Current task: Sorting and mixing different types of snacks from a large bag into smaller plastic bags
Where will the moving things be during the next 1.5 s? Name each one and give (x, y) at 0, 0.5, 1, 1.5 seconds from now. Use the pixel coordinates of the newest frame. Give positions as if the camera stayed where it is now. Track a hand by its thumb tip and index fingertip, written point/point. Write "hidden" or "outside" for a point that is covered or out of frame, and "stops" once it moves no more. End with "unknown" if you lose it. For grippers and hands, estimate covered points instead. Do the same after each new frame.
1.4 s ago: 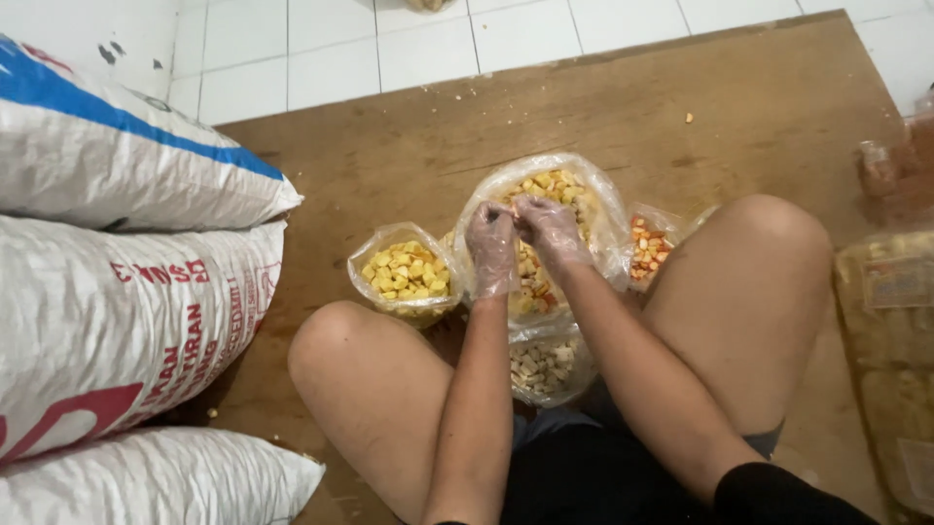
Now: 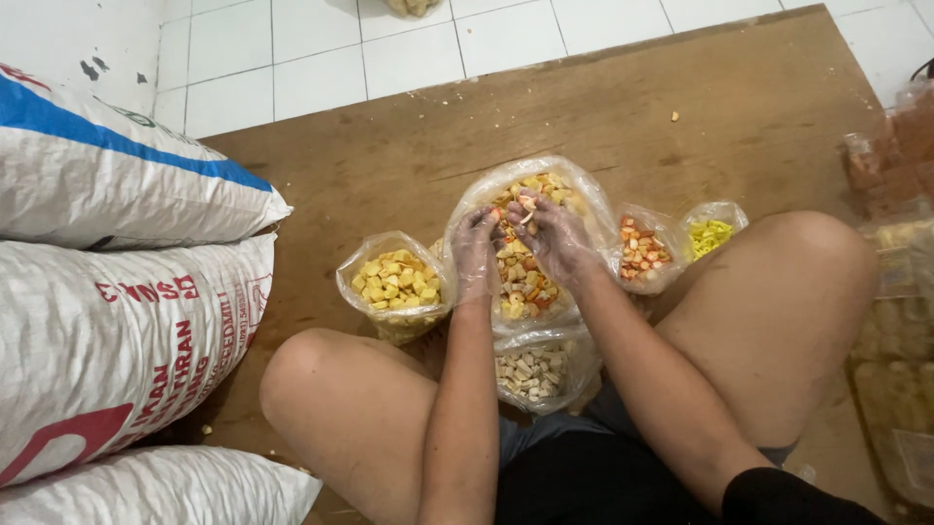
handful of mixed snack pieces: (520, 211) (518, 214) (518, 213) (506, 231)
left hand: (496, 210)/(489, 208) (489, 212)/(482, 207) (415, 240)/(418, 247) (498, 218)/(493, 213)
right hand: (533, 218)/(526, 193) (529, 218)/(520, 196) (528, 220)/(520, 200) (506, 229)/(496, 211)

